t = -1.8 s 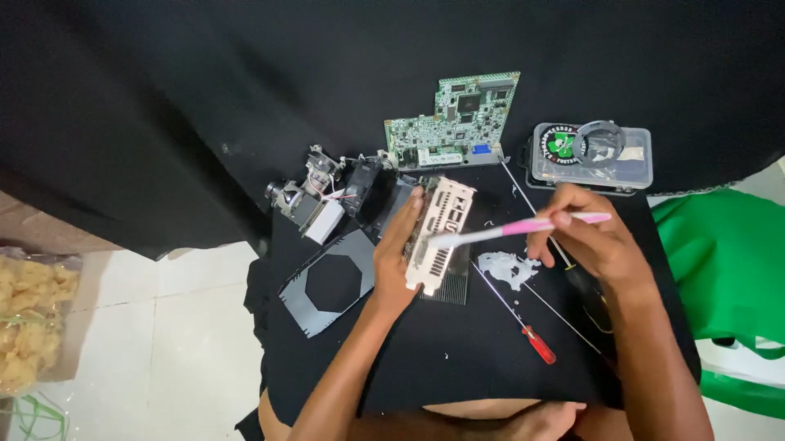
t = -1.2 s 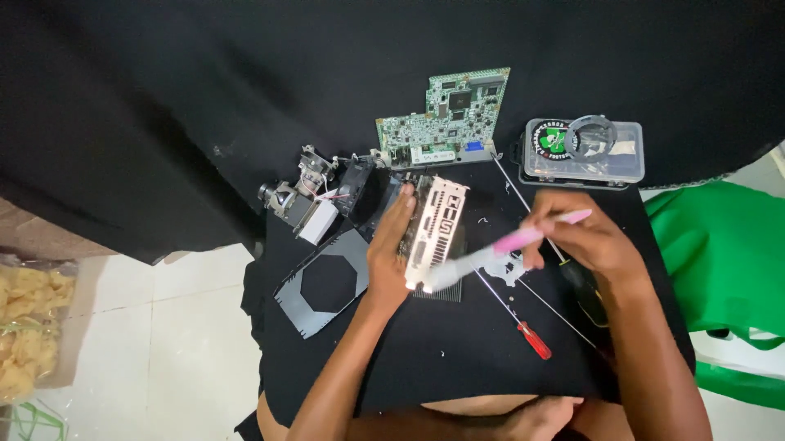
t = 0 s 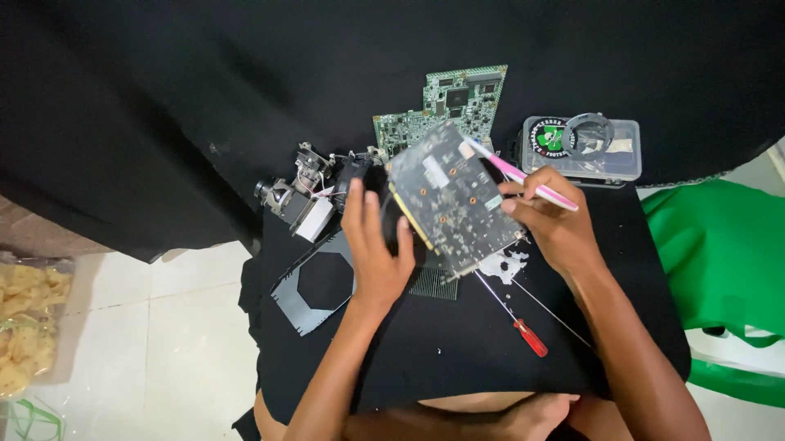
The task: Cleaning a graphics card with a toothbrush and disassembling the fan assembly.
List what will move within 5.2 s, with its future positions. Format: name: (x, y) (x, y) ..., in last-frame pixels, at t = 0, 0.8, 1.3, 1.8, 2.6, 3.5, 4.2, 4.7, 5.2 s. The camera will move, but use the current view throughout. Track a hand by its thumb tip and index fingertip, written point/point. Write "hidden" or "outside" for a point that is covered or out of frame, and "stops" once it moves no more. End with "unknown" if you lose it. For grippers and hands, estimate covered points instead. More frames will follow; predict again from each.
black graphics card board: (453, 200) (445, 212) (447, 214) (447, 213) (445, 213) (454, 219) stops
pink and white toothbrush: (520, 175) (535, 160) (497, 225) (495, 244) (537, 206) (527, 182) (508, 205) (549, 184) (536, 189)
left hand: (400, 219)/(375, 190) (413, 225)/(413, 207) (401, 220)/(412, 208) (400, 217)/(414, 208) (404, 213)/(424, 204) (407, 218)/(421, 209) (413, 217)/(432, 212) (410, 212)/(418, 201) (408, 222)/(417, 213)
right hand: (507, 206)/(523, 199) (614, 170)/(563, 170) (513, 209)/(511, 227) (514, 225)/(511, 247) (570, 166)/(549, 198) (572, 161)/(534, 181) (544, 173)/(516, 200) (600, 150)/(561, 180) (586, 160)/(546, 183)

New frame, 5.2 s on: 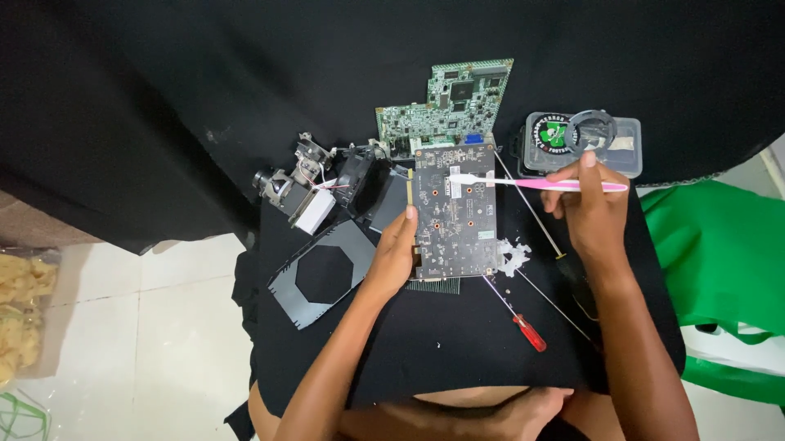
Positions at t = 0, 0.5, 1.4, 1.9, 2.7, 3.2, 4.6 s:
black graphics card board: (455, 211) (454, 211) (452, 210) (448, 206) (447, 205) (448, 205) (365, 229)
pink and white toothbrush: (540, 184) (546, 177) (544, 198) (514, 219) (553, 206) (554, 167) (514, 191)
left hand: (410, 215)/(418, 206) (415, 205)/(427, 194) (411, 204)/(420, 196) (403, 207)/(410, 197) (404, 204)/(407, 197) (400, 208)/(411, 199) (383, 216)/(400, 213)
right hand: (591, 154)/(550, 178) (599, 152)/(554, 172) (592, 153)/(558, 190) (534, 175)/(516, 215) (583, 155)/(567, 197) (612, 142)/(573, 162) (530, 202)/(528, 204)

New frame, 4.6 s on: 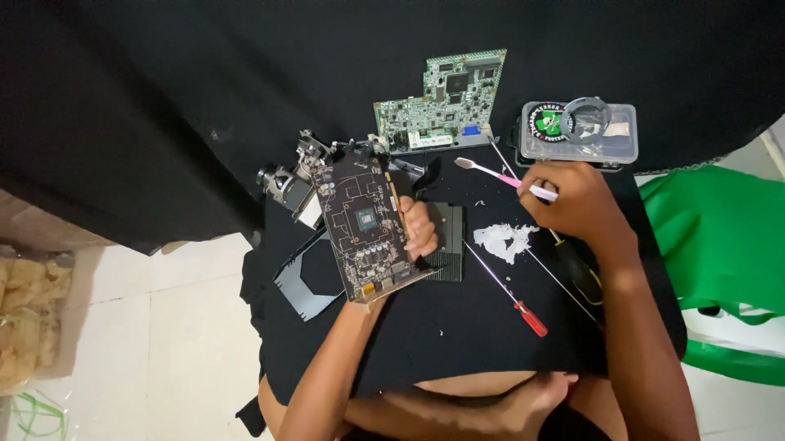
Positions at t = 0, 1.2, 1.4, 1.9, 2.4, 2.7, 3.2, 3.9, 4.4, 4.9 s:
black graphics card board: (364, 223) (363, 235) (378, 241) (444, 241) (509, 148) (487, 145) (475, 175) (448, 169) (452, 163) (457, 167)
pink and white toothbrush: (507, 179) (508, 198) stops
left hand: (382, 210)/(398, 206) (378, 192)/(416, 181) (395, 207)/(427, 174) (408, 224)/(414, 240) (436, 223)/(435, 206) (436, 222)/(434, 204) (386, 201)/(386, 169) (379, 101)/(404, 65) (383, 103)/(400, 73) (388, 103)/(420, 81)
right hand: (525, 191)/(523, 193) (422, 275)/(419, 257) (431, 273)/(415, 276) (488, 275)/(494, 298) (543, 149)/(567, 160) (520, 144)/(521, 142) (544, 181)/(527, 156) (516, 177)/(509, 200) (562, 229)/(524, 176) (573, 258)/(554, 206)

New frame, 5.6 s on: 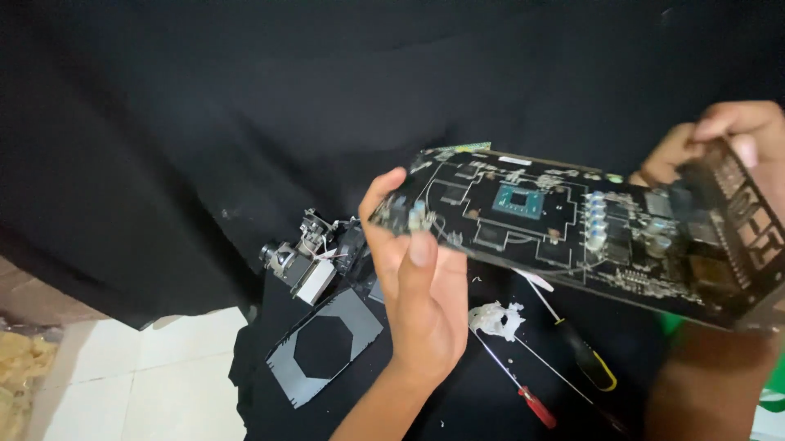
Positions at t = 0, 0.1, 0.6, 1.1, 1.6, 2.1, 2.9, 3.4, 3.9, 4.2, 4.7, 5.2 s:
black graphics card board: (558, 220) (554, 226) (559, 241) (544, 228) (538, 217) (564, 259) (596, 286) (461, 196) (430, 206) (425, 232) (437, 234) (445, 188)
left hand: (425, 237)/(402, 174) (436, 259)/(382, 171) (459, 314)/(413, 167) (451, 286)/(406, 166) (524, 309)/(388, 186) (465, 302)/(464, 288) (391, 316)/(475, 158) (282, 173)/(317, 148) (252, 186)/(286, 159) (256, 184)/(286, 158) (267, 181)/(296, 154) (240, 183)/(270, 159)
right hand: (773, 191)/(700, 138) (703, 165)/(681, 138) (720, 167)/(672, 133) (751, 333)/(704, 92) (716, 234)/(751, 86) (616, 297)/(565, 264) (678, 282)/(623, 256) (478, 197)/(491, 202) (441, 223)/(430, 194) (440, 261)/(439, 232) (439, 283)/(432, 200) (439, 236)/(460, 145)

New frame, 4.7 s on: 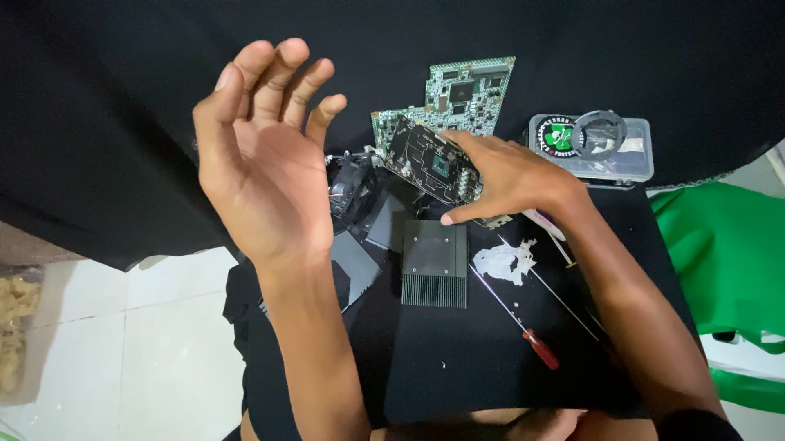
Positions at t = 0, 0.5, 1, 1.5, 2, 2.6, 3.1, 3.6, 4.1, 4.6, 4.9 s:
black graphics card board: (446, 169) (460, 112) (452, 128) (447, 132) stops
heatsink with blue fan: (434, 262) (434, 262) (434, 262) (434, 262) (434, 262) (439, 243) (439, 200) (434, 218) stops
left hand: (232, 90)/(272, 51) (190, 91)/(234, 55) (193, 101)/(236, 55) (212, 92)/(254, 51) (436, 191)/(394, 187) (464, 263)/(395, 213) (387, 193)/(424, 178) (386, 195)/(424, 166) (380, 190)/(421, 161) (385, 189)/(428, 167) (388, 185)/(431, 165)
right hand: (447, 226)/(441, 129) (450, 172)/(484, 55) (455, 161)/(447, 82) (450, 167)/(437, 91) (519, 132)/(537, 88) (502, 226)/(493, 208) (475, 198)/(475, 146) (450, 214)/(453, 180) (489, 256)/(477, 252) (482, 246)/(466, 196) (477, 252)/(462, 194)

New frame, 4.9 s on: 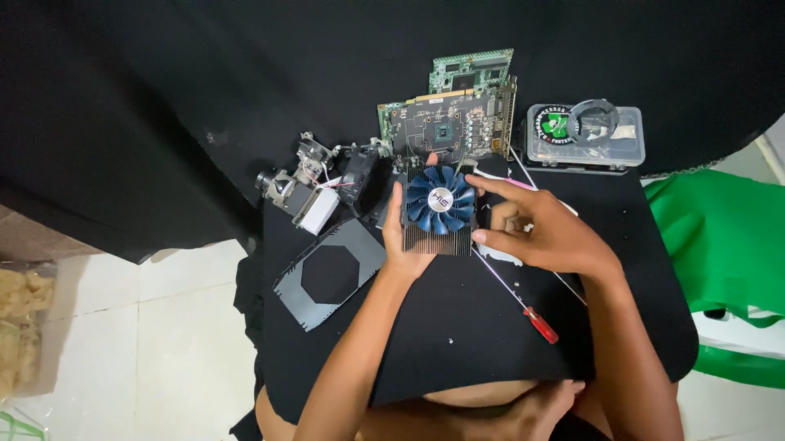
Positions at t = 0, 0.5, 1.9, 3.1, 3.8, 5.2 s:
left hand: (396, 176)/(436, 157) (400, 183)/(432, 157) (412, 172)/(451, 162) (389, 171)/(431, 159) (387, 171)/(427, 155) (389, 177)/(420, 158)
right hand: (481, 236)/(466, 182) (471, 235)/(480, 169) (424, 274)/(444, 175) (452, 233)/(452, 188) (452, 245)/(475, 231) (449, 246)/(479, 247)

